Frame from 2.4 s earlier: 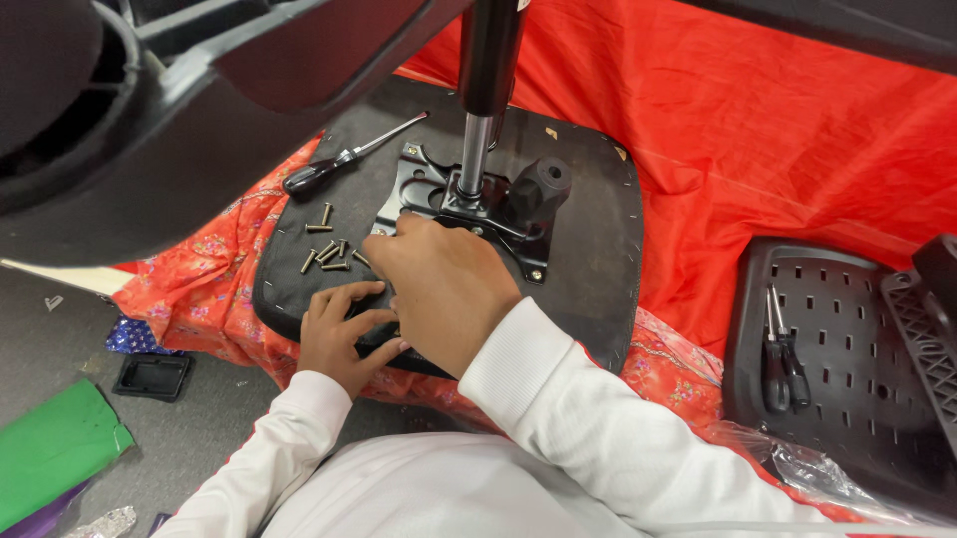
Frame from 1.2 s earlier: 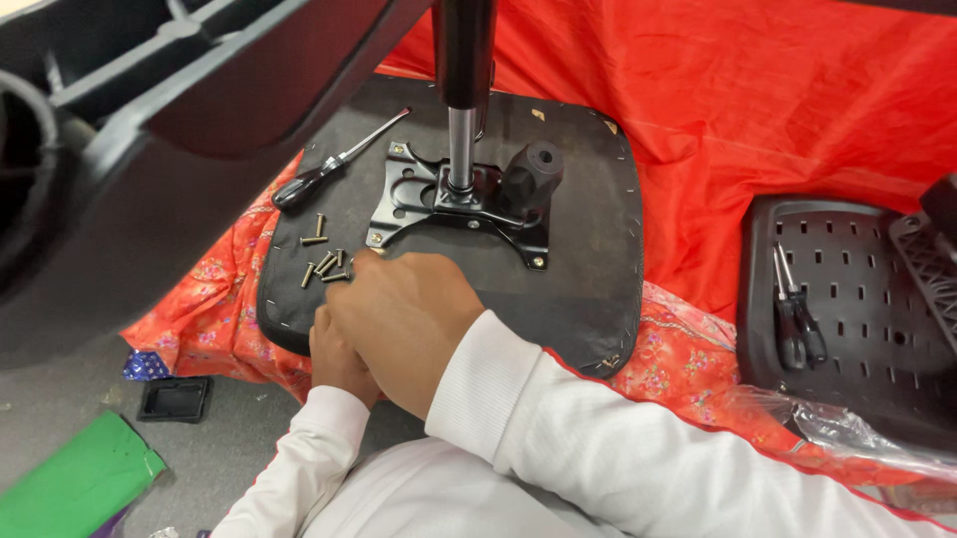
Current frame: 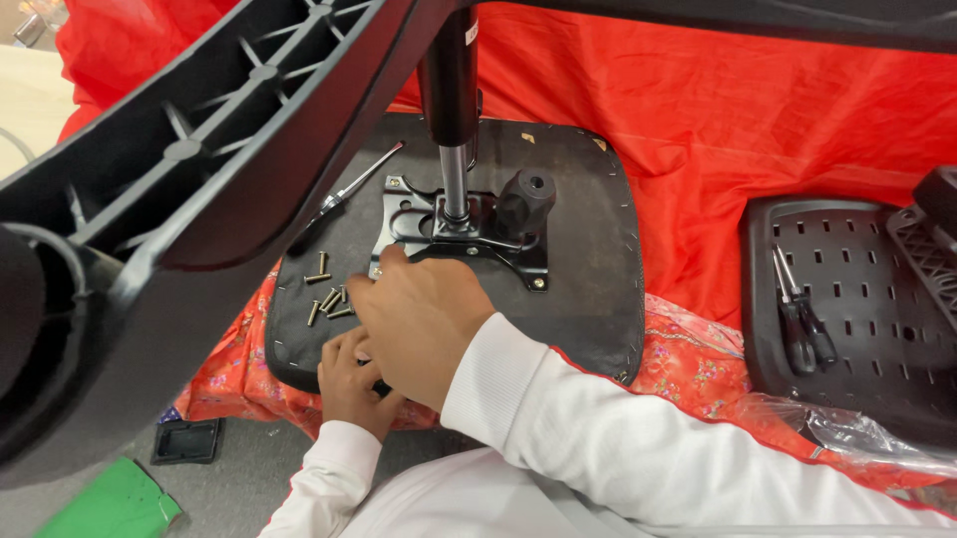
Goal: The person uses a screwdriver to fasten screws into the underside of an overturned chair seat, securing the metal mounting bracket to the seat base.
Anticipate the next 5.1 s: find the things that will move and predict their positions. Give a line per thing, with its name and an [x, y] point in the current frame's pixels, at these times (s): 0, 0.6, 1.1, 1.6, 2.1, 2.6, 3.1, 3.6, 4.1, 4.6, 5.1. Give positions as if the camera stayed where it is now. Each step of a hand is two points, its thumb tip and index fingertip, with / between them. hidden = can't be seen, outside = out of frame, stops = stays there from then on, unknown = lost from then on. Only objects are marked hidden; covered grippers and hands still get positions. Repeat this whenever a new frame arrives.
right hand: [383, 342]/[385, 305] [386, 337]/[382, 315] [379, 357]/[379, 325] [369, 354]/[387, 331] [371, 338]/[395, 335] [378, 345]/[401, 327] [363, 349]/[386, 321] [365, 344]/[381, 313] [366, 349]/[384, 319] [378, 339]/[389, 307] [385, 345]/[379, 314]

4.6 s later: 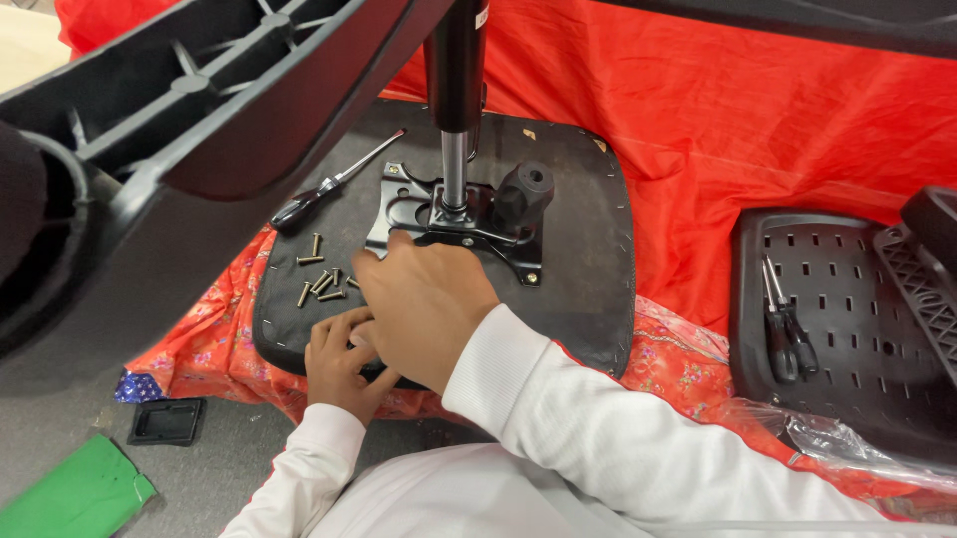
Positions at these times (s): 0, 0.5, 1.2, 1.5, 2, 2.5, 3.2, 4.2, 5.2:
right hand: [375, 322]/[389, 290] [382, 328]/[378, 296] [386, 313]/[396, 302] [384, 338]/[374, 315] [375, 336]/[366, 305] [378, 348]/[372, 324] [377, 330]/[379, 314] [412, 343]/[391, 321] [399, 342]/[381, 326]

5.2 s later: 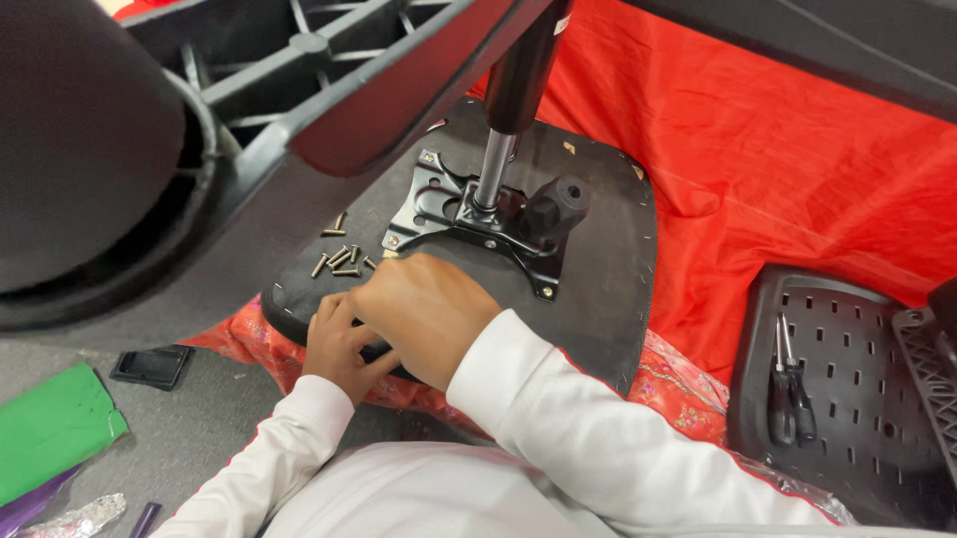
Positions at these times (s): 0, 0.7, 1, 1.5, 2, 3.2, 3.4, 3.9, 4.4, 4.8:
right hand: [396, 332]/[382, 313] [393, 334]/[381, 321] [405, 321]/[398, 299] [400, 325]/[390, 312] [384, 345]/[376, 343] [391, 333]/[383, 316] [385, 318]/[382, 306] [372, 341]/[368, 333] [384, 320]/[383, 308] [485, 313]/[505, 291]

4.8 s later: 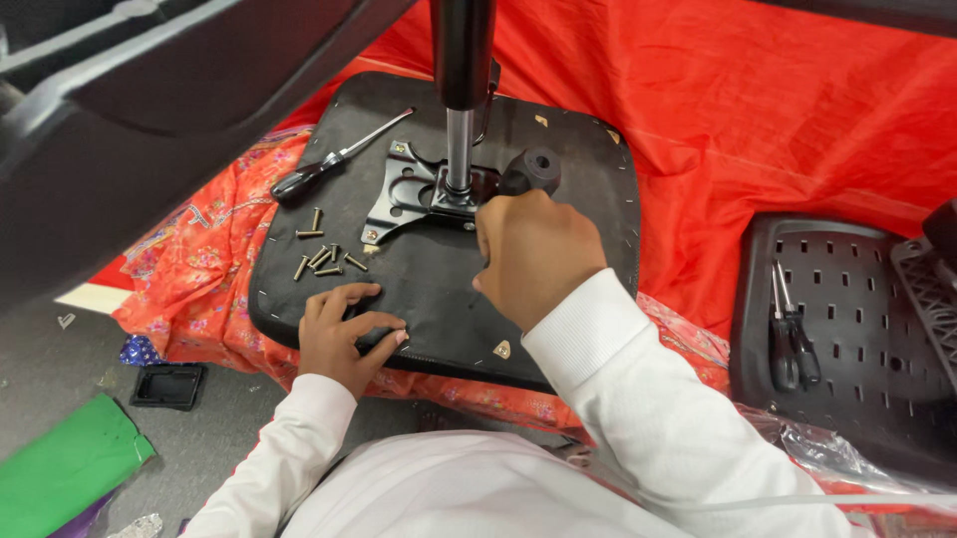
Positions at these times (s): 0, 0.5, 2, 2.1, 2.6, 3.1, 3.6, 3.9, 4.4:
red and black screwdriver: hidden [504, 240] [769, 373] [781, 381] [762, 378] [728, 375] [708, 374] [684, 365] [648, 357]
metal screw: [402, 345] [325, 275] hidden hidden hidden hidden hidden hidden hidden
metal screw: hidden hidden [630, 367] [637, 372] [648, 384] [643, 382] [635, 383] [634, 377] [630, 377]
left hand: [400, 338]/[398, 323] [354, 270]/[347, 268] [582, 357]/[594, 348] [583, 359]/[592, 346] [589, 368]/[602, 355] [592, 376]/[600, 366] [595, 378]/[603, 368] [599, 379]/[600, 365] [605, 380]/[601, 367]
right hand: [482, 282]/[499, 257] [515, 295]/[510, 288] [764, 385]/[771, 359] [776, 391]/[780, 367] [760, 389]/[763, 365] [738, 383]/[732, 366] [711, 380]/[707, 364] [696, 379]/[684, 363] [649, 351]/[667, 344]

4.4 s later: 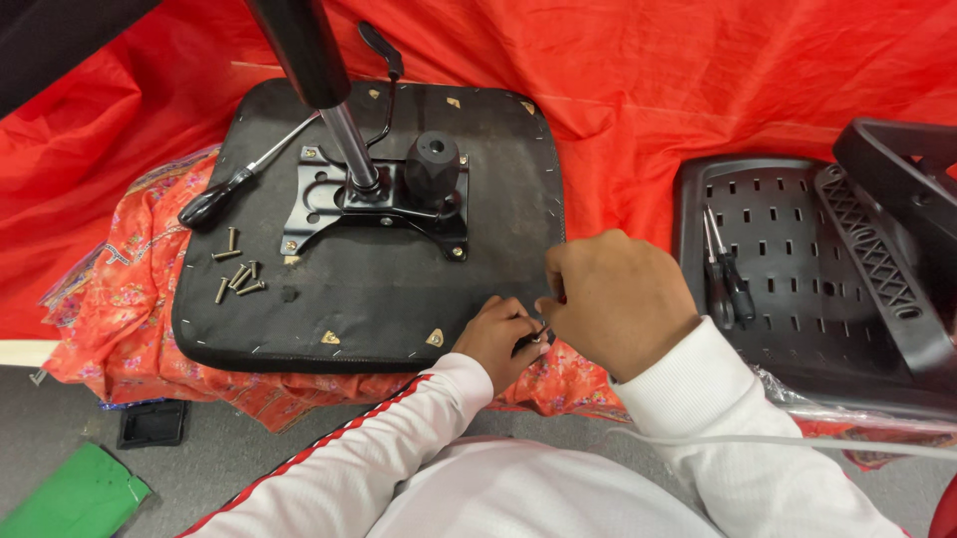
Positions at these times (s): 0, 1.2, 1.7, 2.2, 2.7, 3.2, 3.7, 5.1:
red and black screwdriver: [550, 315] [558, 295] [544, 296] [548, 294] [548, 297] [548, 300] [548, 303] [528, 305]
right hand: [550, 309]/[568, 298] [539, 304]/[565, 289] [522, 310]/[552, 303] [532, 303]/[565, 292] [529, 309]/[550, 294] [541, 309]/[554, 310] [541, 314]/[555, 299] [521, 321]/[527, 303]

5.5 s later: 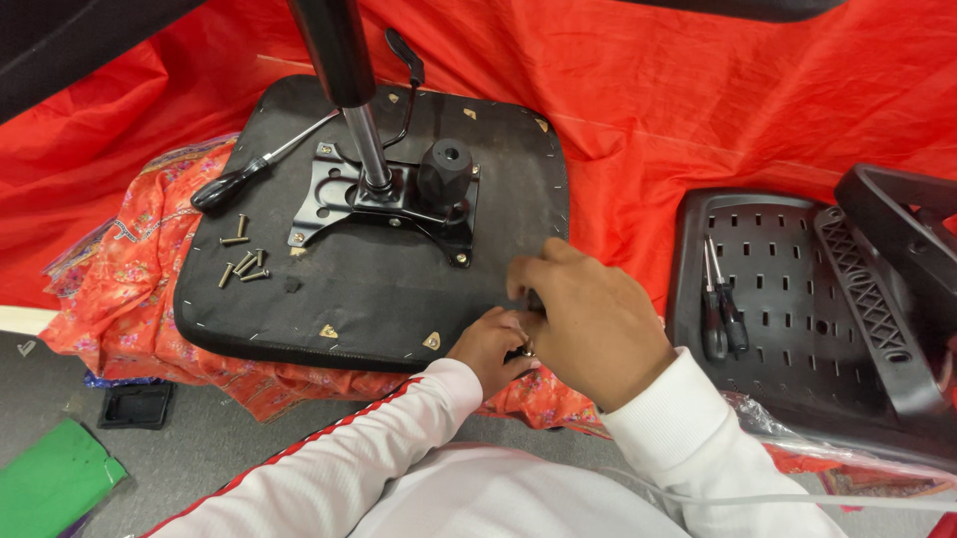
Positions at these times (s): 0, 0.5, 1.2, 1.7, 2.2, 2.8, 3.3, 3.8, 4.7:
left hand: [532, 367]/[518, 354] [535, 369]/[525, 356] [537, 366]/[527, 354] [536, 369]/[527, 356] [531, 362]/[530, 349] [529, 365]/[521, 354] [531, 363]/[525, 353] [537, 362]/[541, 348] [536, 361]/[533, 352]
right hand: [503, 318]/[522, 297] [536, 315]/[545, 303] [521, 312]/[564, 295] [518, 307]/[558, 302] [546, 336]/[538, 334] [533, 314]/[541, 302] [524, 317]/[544, 279] [512, 312]/[557, 304] [546, 329]/[549, 333]

